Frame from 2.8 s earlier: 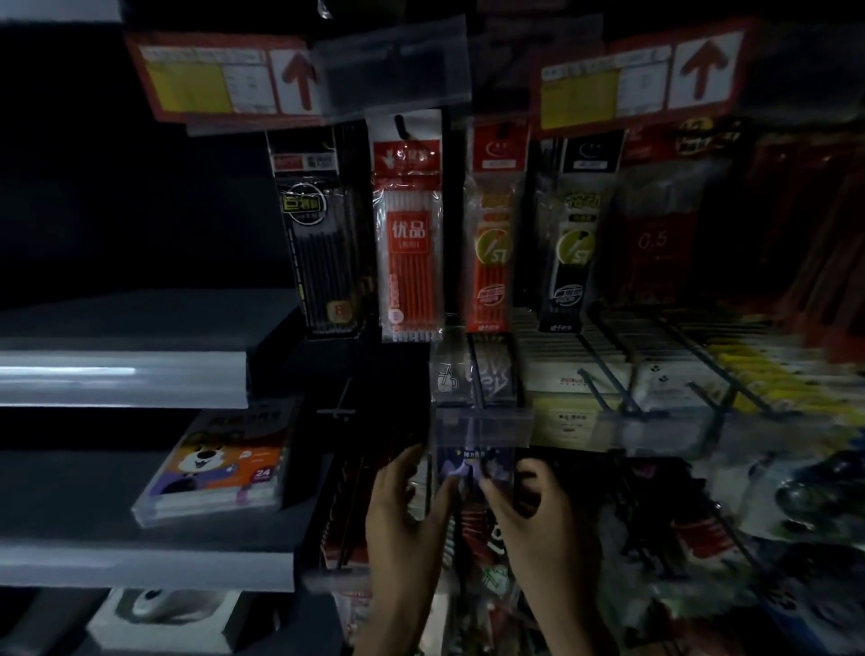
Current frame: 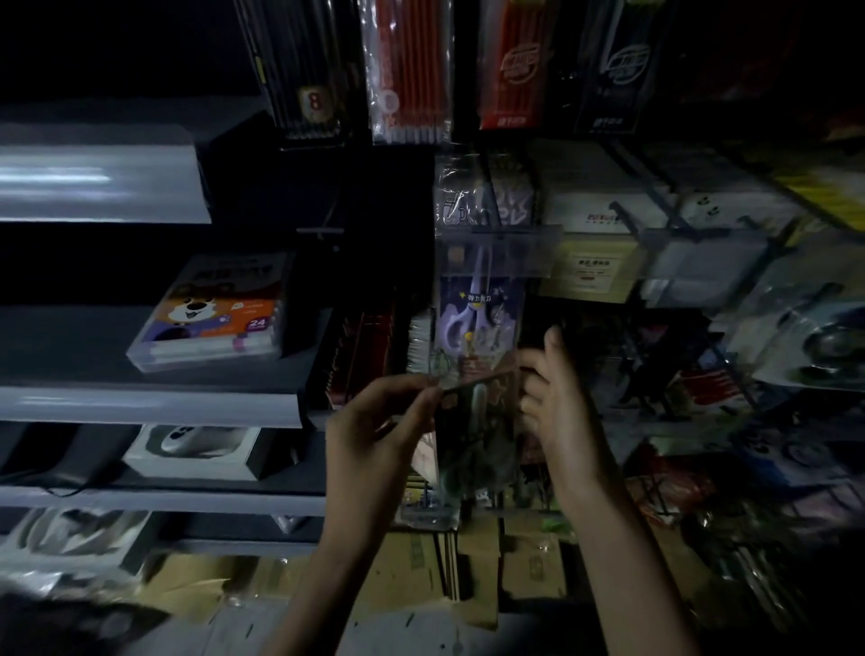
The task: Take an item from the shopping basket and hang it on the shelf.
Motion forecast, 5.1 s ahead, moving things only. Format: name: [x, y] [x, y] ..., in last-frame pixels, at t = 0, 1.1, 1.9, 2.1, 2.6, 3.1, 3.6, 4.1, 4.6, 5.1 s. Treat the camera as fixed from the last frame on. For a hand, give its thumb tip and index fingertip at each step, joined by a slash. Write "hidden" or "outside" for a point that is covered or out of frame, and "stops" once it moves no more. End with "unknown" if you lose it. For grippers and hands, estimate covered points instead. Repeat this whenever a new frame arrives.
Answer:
teal scissors pack: [477, 426] [540, 376] [492, 331] [490, 326] [489, 321] [486, 327] [492, 317] [488, 306] [484, 290] [482, 290]
left hand: [435, 397]/[441, 387] [474, 300]/[470, 295] [435, 267]/[457, 234] [431, 270]/[455, 234] [435, 273]/[456, 240] [432, 326]/[429, 293] [451, 345]/[448, 330] [467, 350]/[454, 348] [465, 320]/[449, 315] [461, 323]/[441, 296]
right hand: [551, 327]/[487, 349] [576, 334]/[578, 327] [532, 274]/[527, 270] [531, 265]/[523, 265] [523, 272]/[519, 266] [523, 283]/[523, 275] [528, 321]/[538, 298] [503, 345]/[528, 326] [496, 315]/[522, 305] [490, 328]/[532, 295]

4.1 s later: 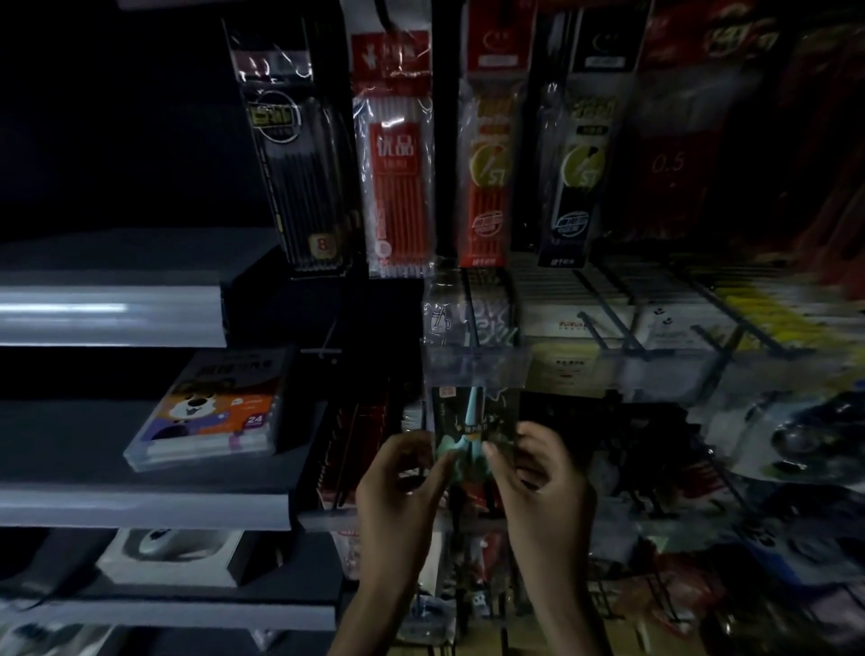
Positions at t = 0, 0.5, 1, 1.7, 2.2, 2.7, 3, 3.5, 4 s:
teal scissors pack: [474, 406] [471, 389] [469, 388] [467, 387] [469, 394] [469, 394] hidden hidden hidden
left hand: [455, 451]/[442, 449] [453, 419]/[438, 415] [449, 422]/[430, 396] [450, 420]/[428, 396] [438, 437]/[425, 411] [236, 619]/[239, 593] outside unknown
right hand: [489, 445]/[512, 425] [482, 413]/[507, 403] [477, 426]/[515, 393] [475, 421]/[513, 391] [486, 454]/[520, 412] [286, 558]/[296, 539] outside outside unknown

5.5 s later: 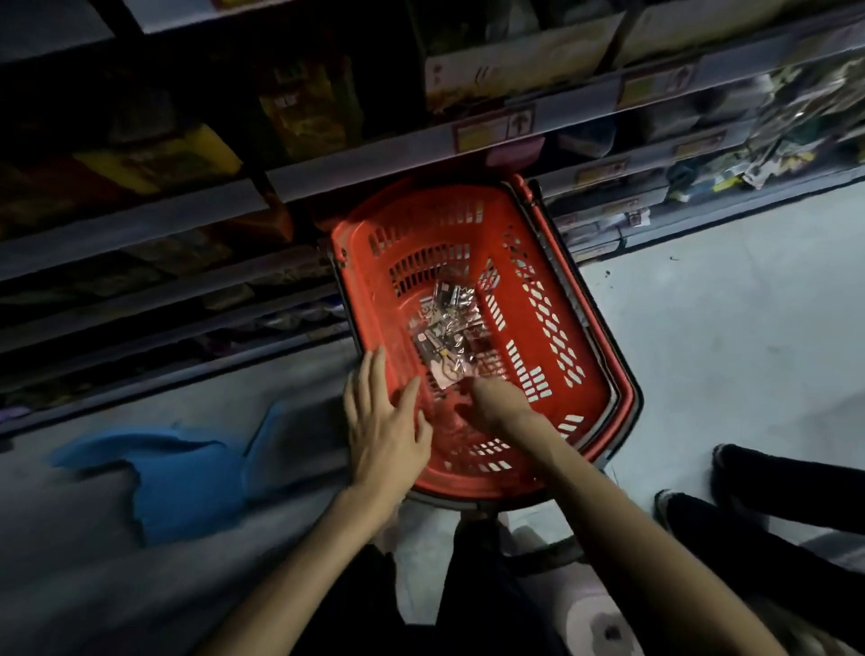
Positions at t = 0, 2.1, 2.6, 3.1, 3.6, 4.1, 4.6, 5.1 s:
pink scissors pack: hidden [452, 342] [478, 292] [557, 314] [678, 592] outside outside hidden
pink scissors pack: hidden [501, 329] [562, 283] [649, 404] outside outside hidden hidden
left hand: [415, 419]/[412, 384] [467, 349]/[439, 347] [477, 307]/[486, 296] [500, 278]/[584, 321] [710, 616]/[710, 537] outside outside unknown
right hand: [459, 404]/[468, 394] [518, 360]/[524, 319] [567, 304]/[552, 289] [652, 415]/[642, 366] outside outside unknown

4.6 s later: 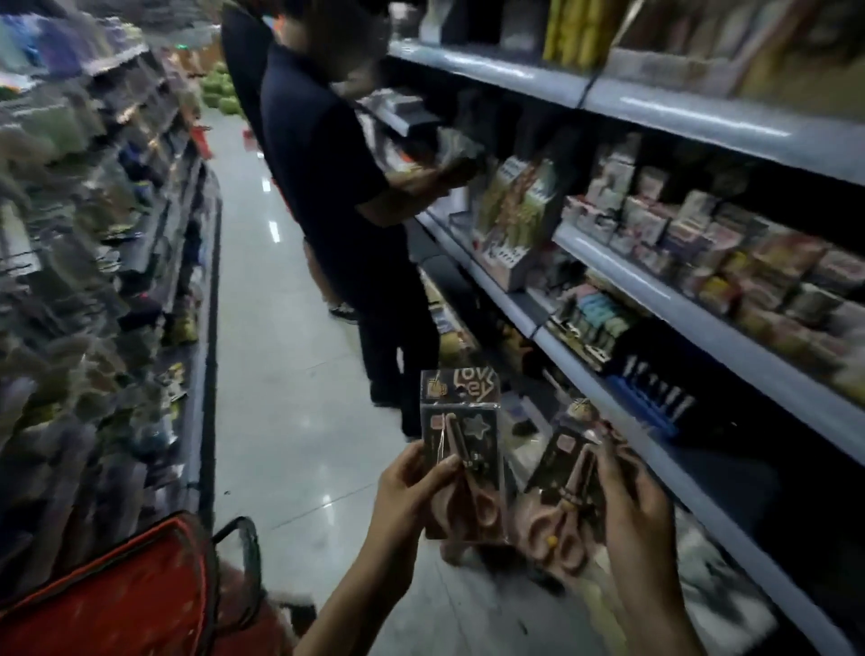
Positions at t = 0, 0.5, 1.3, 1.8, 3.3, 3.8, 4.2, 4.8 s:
pink scissors pack: [462, 454] outside hidden hidden hidden hidden hidden hidden
pink scissors pack: [565, 490] outside hidden hidden hidden hidden hidden hidden
left hand: [455, 460]/[456, 448] outside unknown
right hand: [605, 440]/[590, 444] outside unknown

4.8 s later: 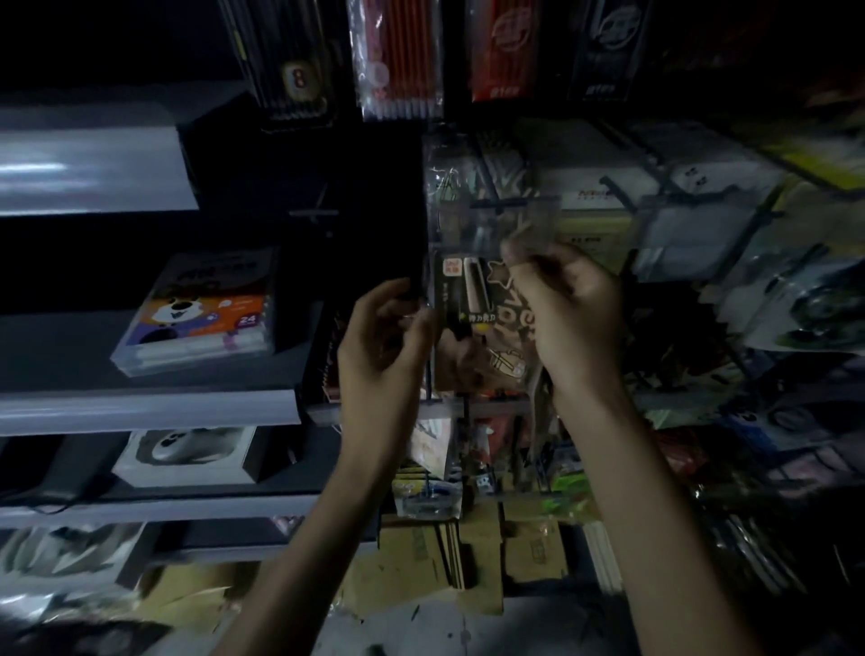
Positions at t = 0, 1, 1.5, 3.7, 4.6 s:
pink scissors pack: [480, 304] [489, 283] [473, 258] [467, 275] [467, 275]
pink scissors pack: [527, 379] [511, 426] [496, 384] [501, 414] [509, 354]
left hand: [428, 316]/[413, 284] [442, 341]/[440, 339] [438, 296]/[435, 306] [473, 386]/[476, 392] [445, 219]/[456, 197]
right hand: [513, 250]/[515, 253] [508, 332]/[521, 330] [492, 288]/[509, 302] [534, 324]/[505, 328] [534, 282]/[520, 284]

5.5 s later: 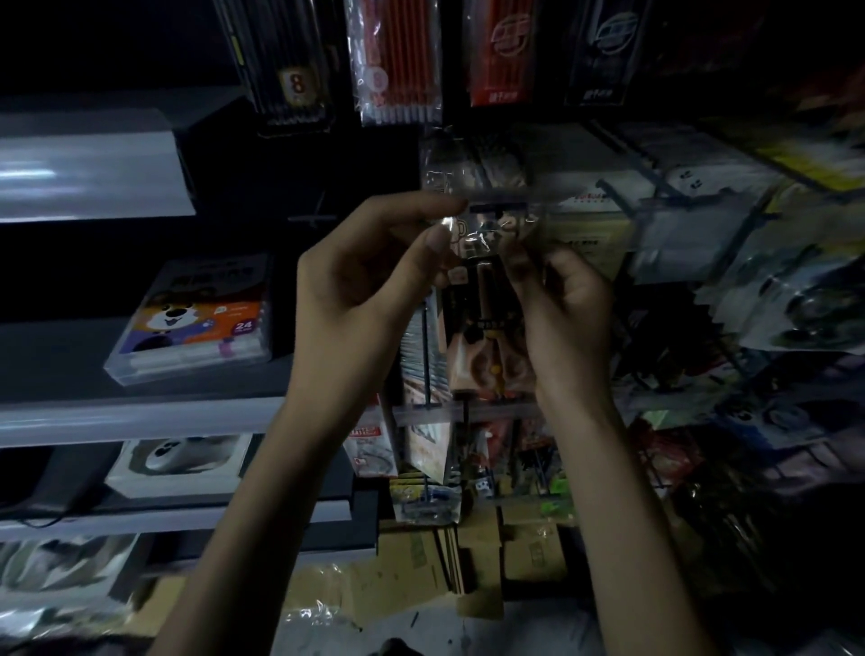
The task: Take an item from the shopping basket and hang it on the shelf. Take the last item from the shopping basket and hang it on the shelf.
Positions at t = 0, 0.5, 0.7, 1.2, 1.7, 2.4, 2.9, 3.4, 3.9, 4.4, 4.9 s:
pink scissors pack: [489, 311] [483, 314] [483, 311] [483, 297] [480, 277] [480, 276] [446, 282] hidden hidden hidden hidden
left hand: [434, 239]/[450, 218] [447, 330]/[442, 310] [444, 330]/[439, 313] [450, 329]/[443, 324] [449, 312]/[430, 302] [448, 316]/[438, 306] [309, 425]/[306, 405] outside unknown
right hand: [514, 243]/[503, 253] [509, 266]/[508, 260] [505, 301]/[515, 284] [502, 308]/[526, 296] [496, 299]/[524, 286] [498, 313]/[532, 279] [369, 406]/[381, 376] outside outside unknown

